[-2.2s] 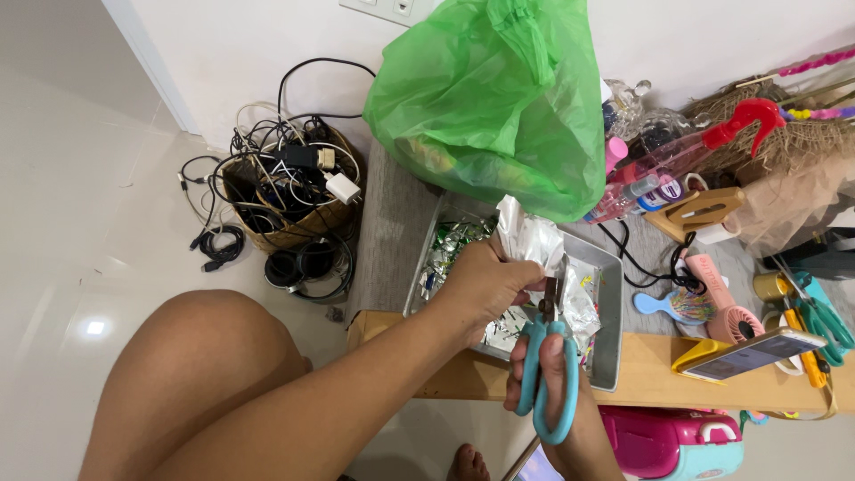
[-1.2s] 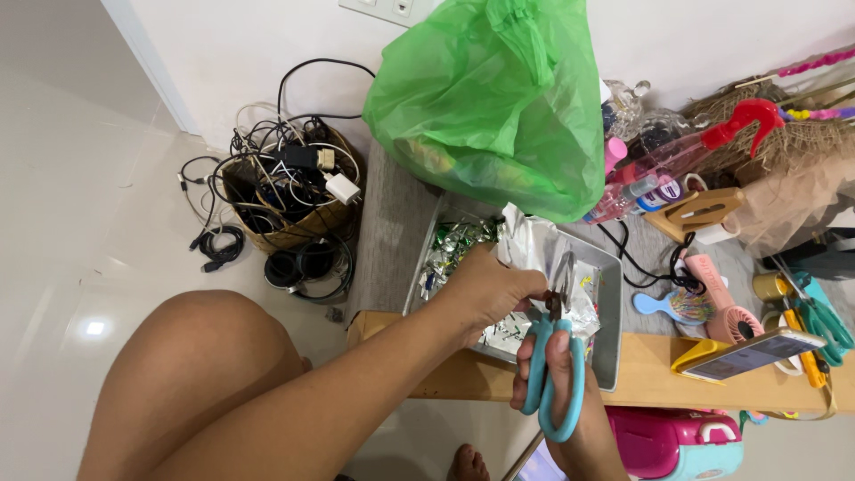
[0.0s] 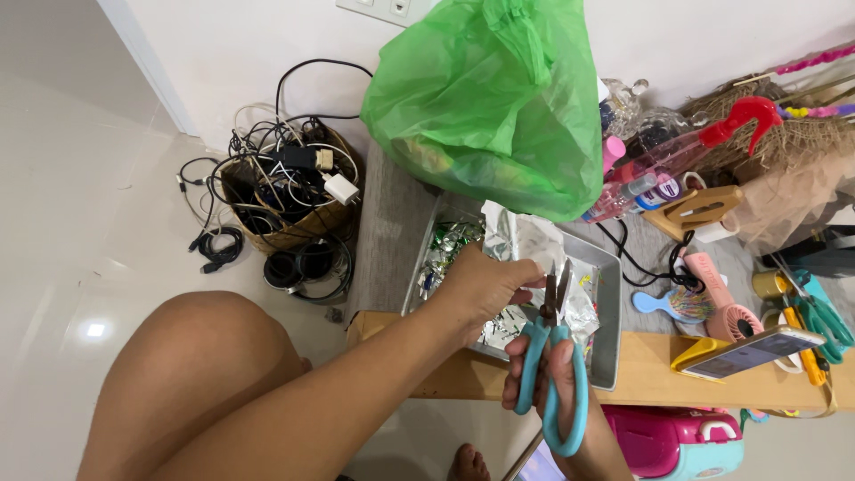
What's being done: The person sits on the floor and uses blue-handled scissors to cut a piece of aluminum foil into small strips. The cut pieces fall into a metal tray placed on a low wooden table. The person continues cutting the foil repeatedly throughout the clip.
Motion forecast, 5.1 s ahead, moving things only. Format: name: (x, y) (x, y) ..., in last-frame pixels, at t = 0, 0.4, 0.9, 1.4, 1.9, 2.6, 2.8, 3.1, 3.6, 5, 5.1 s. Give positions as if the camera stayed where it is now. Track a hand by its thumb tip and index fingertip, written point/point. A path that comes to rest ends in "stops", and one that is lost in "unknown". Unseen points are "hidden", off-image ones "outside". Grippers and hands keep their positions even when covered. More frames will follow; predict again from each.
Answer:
piece of silver foil: (521, 239) (526, 242) (528, 249) (535, 253) (538, 257) (524, 244) (527, 249) (528, 245) (529, 250) stops
left hand: (539, 267)/(541, 264) (543, 275)/(543, 273) (545, 282)/(547, 277) (549, 290)/(548, 285) (549, 287)/(544, 285) (544, 275)/(540, 274) (549, 285)/(546, 281) (544, 283)/(543, 278) (545, 288)/(543, 286) stops
right hand: (571, 343)/(512, 351) (571, 341)/(520, 354) (571, 338)/(522, 356) (574, 335)/(524, 354) (580, 336)/(530, 348) (559, 338)/(518, 356) stops

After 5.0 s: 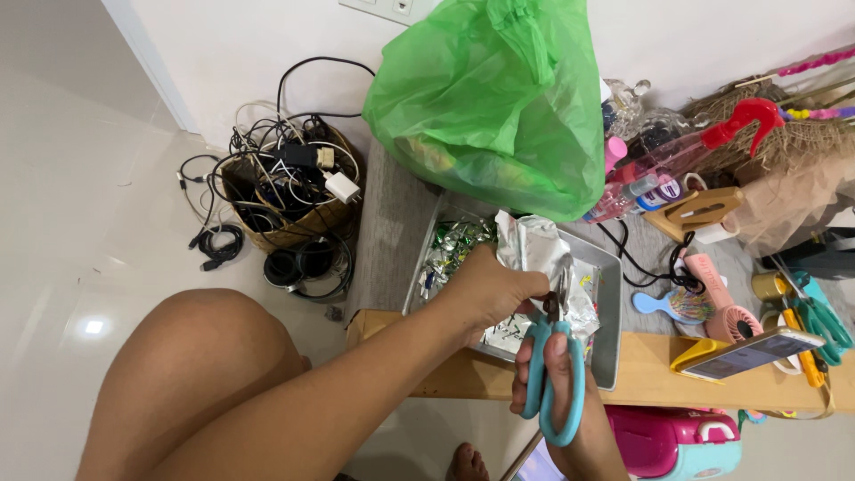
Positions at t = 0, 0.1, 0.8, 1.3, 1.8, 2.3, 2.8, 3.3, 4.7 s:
piece of silver foil: (532, 249) (533, 251) (538, 259) (525, 245) (527, 246) (536, 257) (520, 236) (525, 244) (542, 263)
left hand: (544, 287)/(538, 288) (547, 289)/(540, 291) (545, 292)/(540, 291) (543, 278)/(544, 271) (545, 282)/(544, 278) (546, 296)/(536, 298) (538, 267)/(530, 267) (546, 276)/(540, 279) (545, 290)/(535, 289)
right hand: (563, 337)/(521, 357) (567, 336)/(523, 355) (583, 336)/(531, 347) (561, 341)/(515, 353) (557, 338)/(520, 358) (568, 339)/(523, 356) (560, 343)/(510, 354) (553, 342)/(513, 359) (585, 333)/(534, 350)

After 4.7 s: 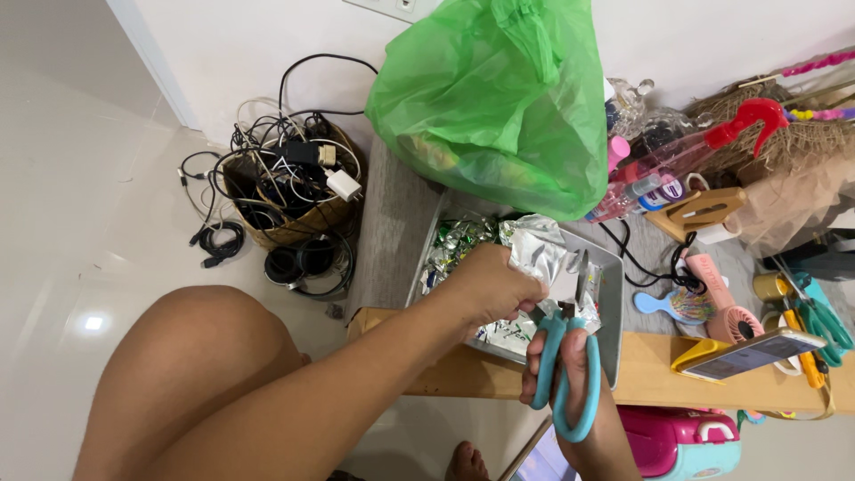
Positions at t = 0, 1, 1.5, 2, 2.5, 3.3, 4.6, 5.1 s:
piece of silver foil: (542, 262) (537, 247) (537, 249) (539, 257) (529, 238) (533, 245) (539, 253) (544, 265)
left hand: (545, 289)/(535, 288) (544, 268)/(539, 271) (547, 277)/(537, 279) (547, 284)/(536, 284) (545, 261)/(537, 267) (545, 270)/(545, 266) (546, 283)/(547, 282) (545, 294)/(536, 298)

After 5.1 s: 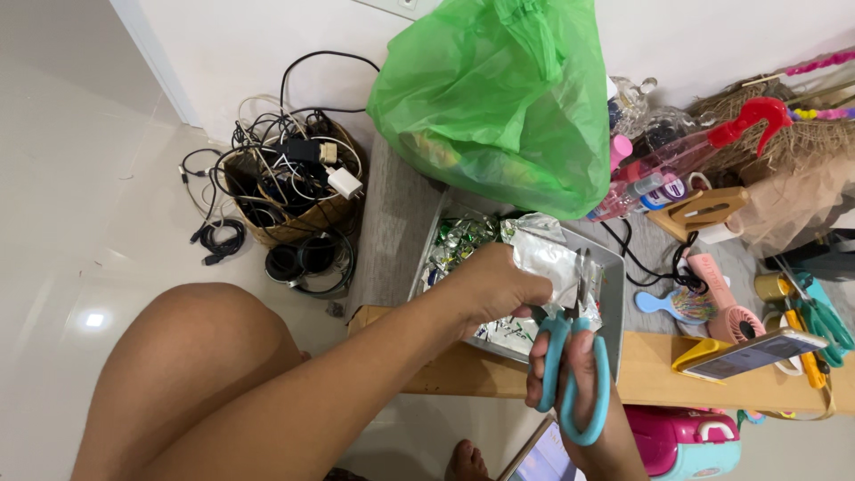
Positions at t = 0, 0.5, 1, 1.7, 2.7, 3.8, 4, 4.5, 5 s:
blue-handled scissors: (570, 338) (557, 346) (557, 344) (559, 341) (565, 343) (623, 335) (628, 336) (602, 337) (652, 341)
piece of silver foil: (546, 265) (533, 241) (534, 247) (535, 250) (536, 262) (548, 290) (563, 294) (545, 334) (574, 309)
left hand: (547, 294)/(538, 298) (541, 269)/(546, 266) (544, 273)/(550, 271) (545, 279)/(539, 285) (543, 286)/(536, 295) (525, 294)/(519, 293) (535, 274)/(513, 292) (551, 330)/(544, 322) (539, 260)/(525, 278)
right hand: (587, 334)/(537, 351) (580, 345)/(519, 352) (574, 342)/(525, 355) (571, 340)/(528, 358) (554, 345)/(534, 363) (584, 336)/(582, 332) (588, 333)/(585, 331) (572, 334)/(573, 326) (602, 335)/(619, 321)

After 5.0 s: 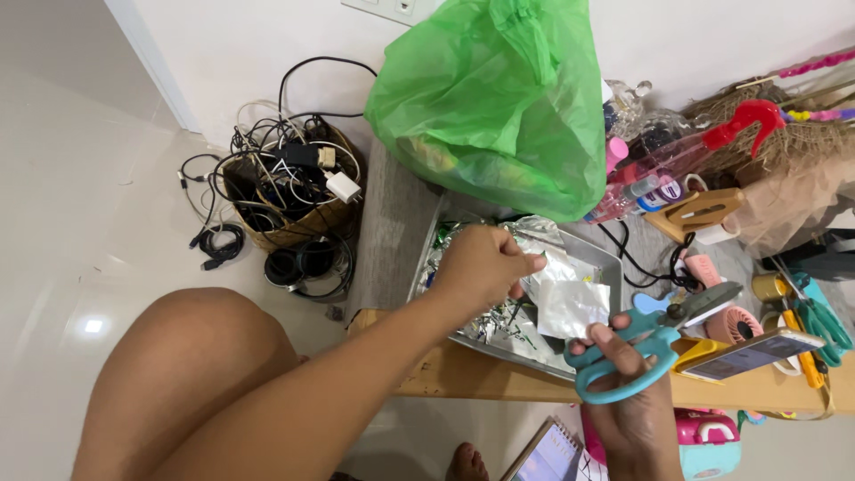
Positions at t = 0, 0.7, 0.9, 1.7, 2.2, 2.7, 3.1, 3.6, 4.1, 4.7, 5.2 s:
blue-handled scissors: (651, 339) (579, 344) (563, 344) (561, 339) (556, 341) (559, 337) (554, 342) (553, 339) (554, 340) (555, 338) (565, 336)
piece of silver foil: (572, 309) (540, 230) (534, 230) (539, 242) (538, 243) (540, 246) (529, 238) (532, 242) (536, 245) (538, 248) (547, 266)
left hand: (537, 260)/(522, 277) (550, 244)/(550, 246) (548, 242)/(547, 243) (549, 250)/(551, 250) (549, 255)/(550, 258) (551, 262)/(549, 265) (538, 251)/(541, 254) (543, 256)/(544, 258) (544, 261)/(544, 260) (547, 270)/(542, 272) (549, 288)/(543, 287)
right hand: (600, 334)/(617, 319) (574, 344)/(539, 336) (574, 345)/(527, 339) (572, 336)/(528, 353) (572, 335)/(522, 347) (567, 333)/(529, 355) (566, 338)/(521, 353) (557, 335)/(523, 360) (567, 337)/(520, 351) (568, 335)/(526, 355) (572, 330)/(531, 351)

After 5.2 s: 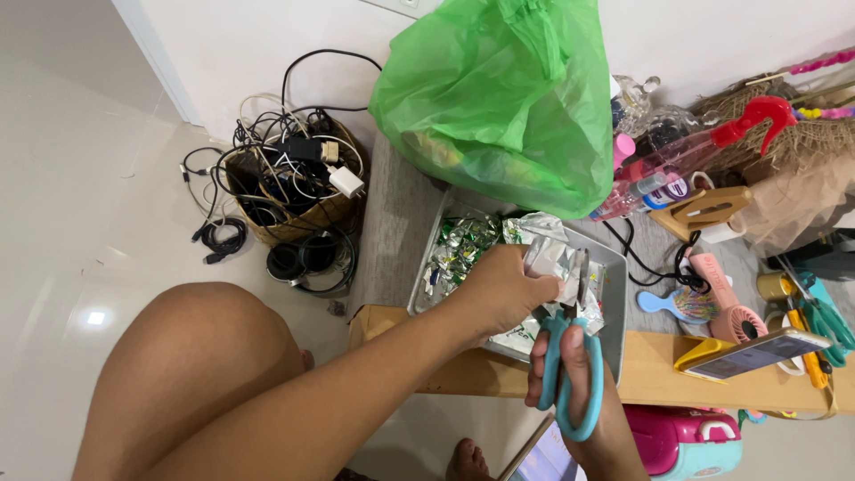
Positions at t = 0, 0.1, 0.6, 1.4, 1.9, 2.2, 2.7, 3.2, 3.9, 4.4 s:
blue-handled scissors: (570, 335) (570, 336) (553, 345) (553, 340) (557, 340) (553, 342) (554, 341) (554, 341) (559, 337) (548, 344)
piece of silver foil: (553, 265) (551, 263) (536, 236) (538, 238) (539, 248) (536, 242) (538, 243) (540, 257) (541, 258) (528, 238)
left hand: (555, 287)/(549, 285) (555, 286)/(550, 286) (549, 255)/(543, 258) (550, 262)/(549, 263) (547, 274)/(551, 269) (550, 264)/(550, 262) (550, 270)/(550, 268) (545, 286)/(542, 286) (547, 291)/(540, 290) (545, 260)/(539, 267)
right hand: (578, 330)/(536, 350) (577, 329)/(537, 350) (570, 342)/(518, 351) (559, 336)/(524, 359) (567, 335)/(525, 353) (565, 337)/(520, 351) (561, 336)/(524, 358) (561, 335)/(524, 359) (563, 332)/(531, 357) (556, 343)/(512, 351)

